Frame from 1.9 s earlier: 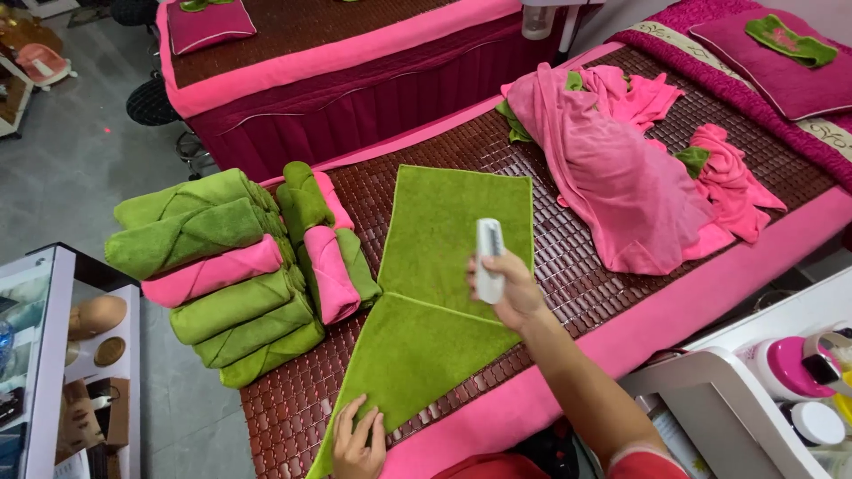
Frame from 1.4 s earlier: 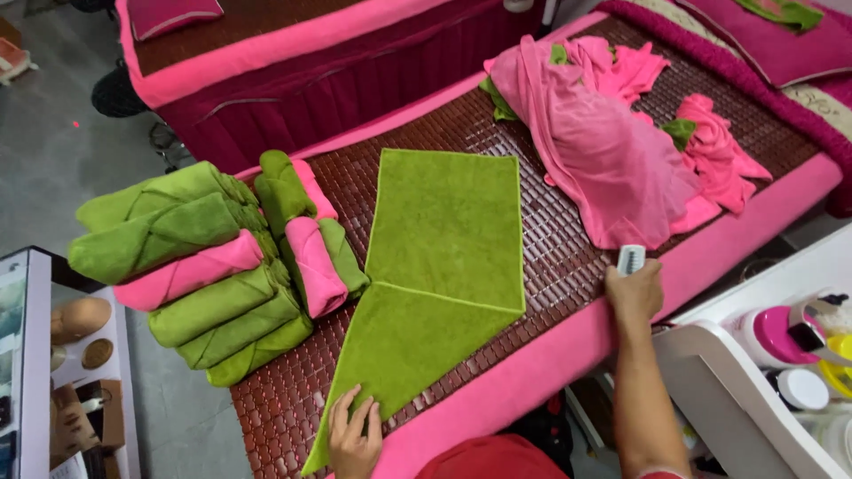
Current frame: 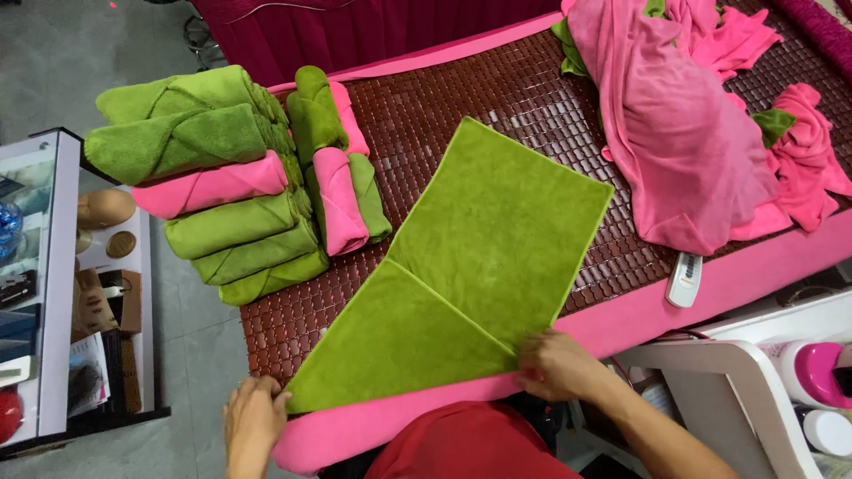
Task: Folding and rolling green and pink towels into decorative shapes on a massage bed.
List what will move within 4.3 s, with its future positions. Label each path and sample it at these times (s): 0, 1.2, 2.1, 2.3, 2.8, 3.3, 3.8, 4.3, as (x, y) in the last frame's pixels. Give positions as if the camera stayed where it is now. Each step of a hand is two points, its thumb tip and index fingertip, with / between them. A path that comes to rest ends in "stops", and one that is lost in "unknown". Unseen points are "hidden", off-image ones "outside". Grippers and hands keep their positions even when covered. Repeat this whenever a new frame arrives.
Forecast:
green towel: (463, 279) (462, 281) (487, 274) (466, 271) (449, 267) stops
left hand: (288, 397)/(278, 392) (499, 372)/(498, 377) (517, 362)/(509, 381) (445, 303)/(450, 300) (407, 278)/(405, 280) (400, 275)/(402, 281) (452, 290)/(424, 262) (468, 304)/(425, 258)
right hand: (519, 381)/(534, 380) (611, 191)/(614, 189) (658, 199)/(648, 198) (605, 142)/(601, 138) (511, 133)/(511, 130) (510, 126)/(513, 124) (474, 201)/(477, 175) (474, 189)/(476, 162)

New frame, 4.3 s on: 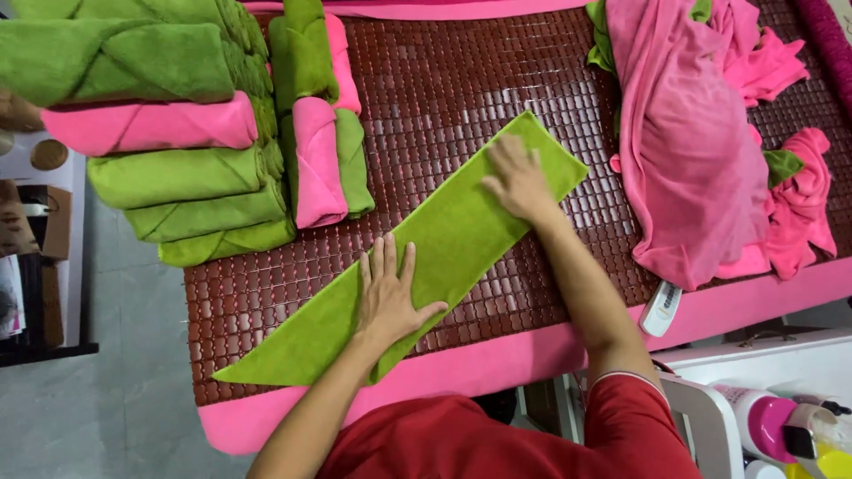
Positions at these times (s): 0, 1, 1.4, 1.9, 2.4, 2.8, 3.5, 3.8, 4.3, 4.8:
green towel: (437, 255) (437, 255) (437, 255) (437, 255) (433, 251) (431, 254) (426, 268) (429, 274) (438, 277) (440, 271)
left hand: (450, 306)/(410, 247) (402, 378)/(381, 354) (392, 382)/(387, 363) (426, 345)/(406, 298) (309, 337)/(280, 308) (255, 354)/(239, 357) (202, 309)/(185, 298) (352, 362)/(354, 343) (347, 361)/(348, 365) (336, 347)/(352, 337)
right hand: (476, 177)/(483, 146) (397, 302)/(384, 258) (389, 353)/(370, 282) (475, 229)/(477, 200) (567, 168)/(587, 164) (564, 159)/(588, 141) (594, 227)/(615, 204) (609, 244)/(617, 235) (618, 242)/(612, 236) (612, 251)/(603, 230)

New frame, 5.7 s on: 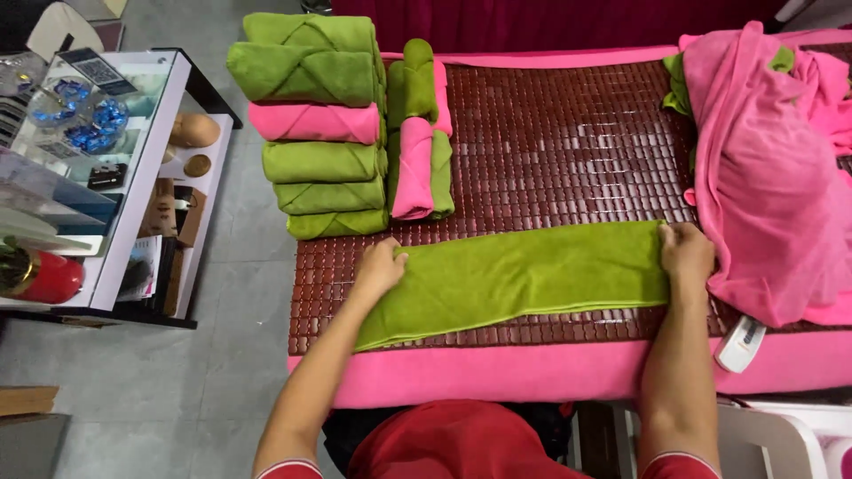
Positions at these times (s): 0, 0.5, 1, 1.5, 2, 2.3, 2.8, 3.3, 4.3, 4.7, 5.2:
left hand: (405, 260)/(402, 254) (457, 296)/(446, 252) (478, 297)/(466, 251) (490, 315)/(478, 258) (491, 319)/(478, 258) (494, 316)/(480, 259) (493, 317)/(480, 261) (492, 319)/(480, 262) (494, 309)/(474, 255) (493, 309)/(476, 253) (458, 298)/(457, 275)
right hand: (663, 225)/(669, 229) (685, 241)/(687, 245) (681, 240)/(684, 244) (598, 246)/(612, 225) (568, 257)/(584, 227) (549, 291)/(549, 265) (538, 319)/(539, 315) (547, 316)/(544, 314) (610, 247)/(629, 226) (609, 236)/(640, 213) (448, 293)/(446, 251)

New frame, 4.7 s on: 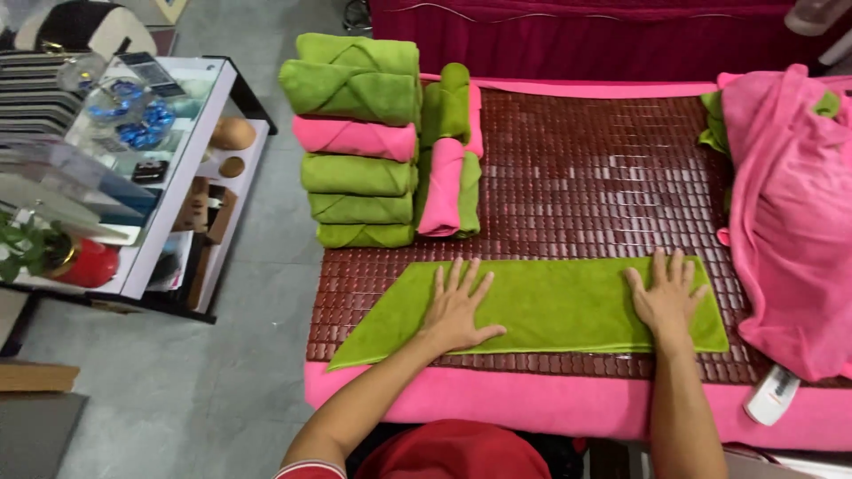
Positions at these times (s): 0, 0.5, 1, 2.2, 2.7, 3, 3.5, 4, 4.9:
green towel: (539, 306) (539, 306) (539, 306) (539, 306) (539, 306) (519, 302) (525, 300) (486, 309) (486, 303)
left hand: (506, 330)/(492, 272) (471, 315)/(472, 293) (405, 310)/(390, 302) (413, 296)/(403, 287) (471, 326)/(442, 266) (495, 332)/(485, 281) (515, 332)/(515, 310) (518, 304)/(520, 283) (542, 350)/(537, 273)
right hand: (629, 266)/(663, 246) (461, 309)/(463, 267) (445, 320)/(456, 274) (434, 314)/(430, 271) (650, 289)/(664, 269) (680, 307)/(721, 307) (655, 296)/(665, 284) (524, 329)/(522, 311) (529, 317)/(557, 271)

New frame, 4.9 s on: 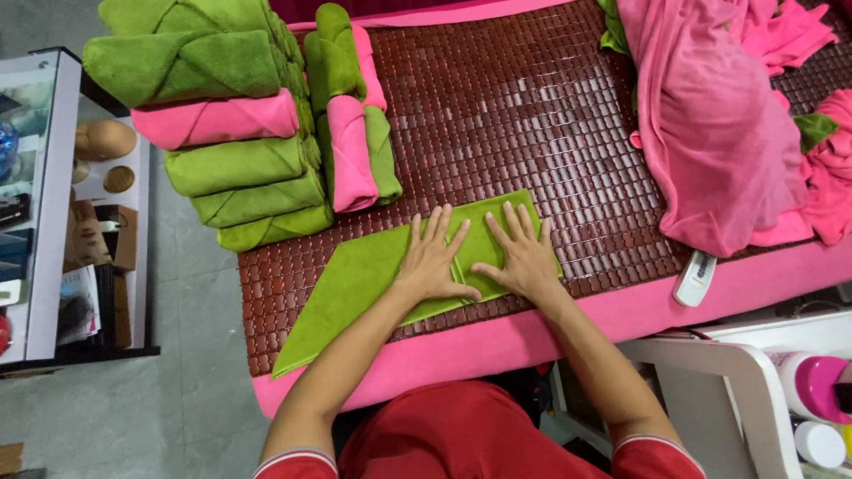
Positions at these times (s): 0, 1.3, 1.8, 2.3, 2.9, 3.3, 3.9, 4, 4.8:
green towel: (423, 266) (499, 284) (566, 206) (558, 206) (524, 224) (523, 224) (522, 225) (522, 224) (524, 216)
left hand: (486, 298)/(468, 223) (431, 250)/(436, 244) (533, 169)/(533, 167) (504, 181)/(489, 166) (489, 272)/(488, 266) (457, 333)/(474, 318) (458, 290)/(469, 285) (459, 290)/(465, 286) (471, 287)/(480, 278)
right hand: (469, 269)/(487, 215) (629, 255)/(617, 238) (624, 318)/(634, 286) (602, 312)/(586, 291) (497, 348)/(499, 320) (534, 343)/(527, 326) (551, 314)/(553, 297) (548, 311)/(550, 299) (536, 302)/(534, 289)

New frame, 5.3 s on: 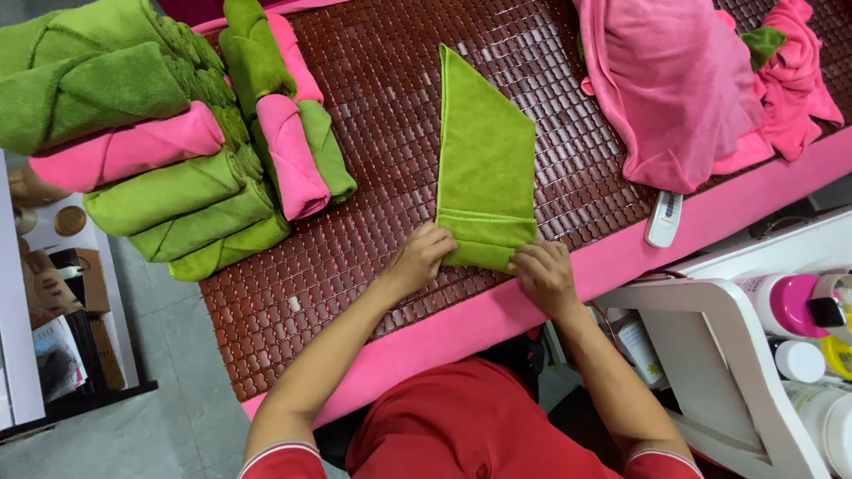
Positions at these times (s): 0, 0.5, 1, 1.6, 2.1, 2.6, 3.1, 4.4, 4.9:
green towel: (486, 184) (485, 190) (486, 194) (476, 207) (469, 211) (473, 205) (448, 214) (442, 220) (447, 214)
left hand: (451, 249)/(457, 249) (451, 264)/(454, 245) (455, 250)/(465, 238) (457, 280)/(455, 259) (443, 252)/(444, 248) (446, 262)/(452, 231) (443, 278)/(445, 228) (436, 229)/(421, 239) (430, 233)/(416, 261)
right hand: (505, 263)/(510, 258) (520, 261)/(516, 251) (463, 274)/(474, 256) (467, 266)/(474, 254) (469, 276)/(473, 256) (449, 283)/(463, 242) (454, 232)/(461, 229) (458, 245)/(453, 225) (464, 254)/(463, 219)

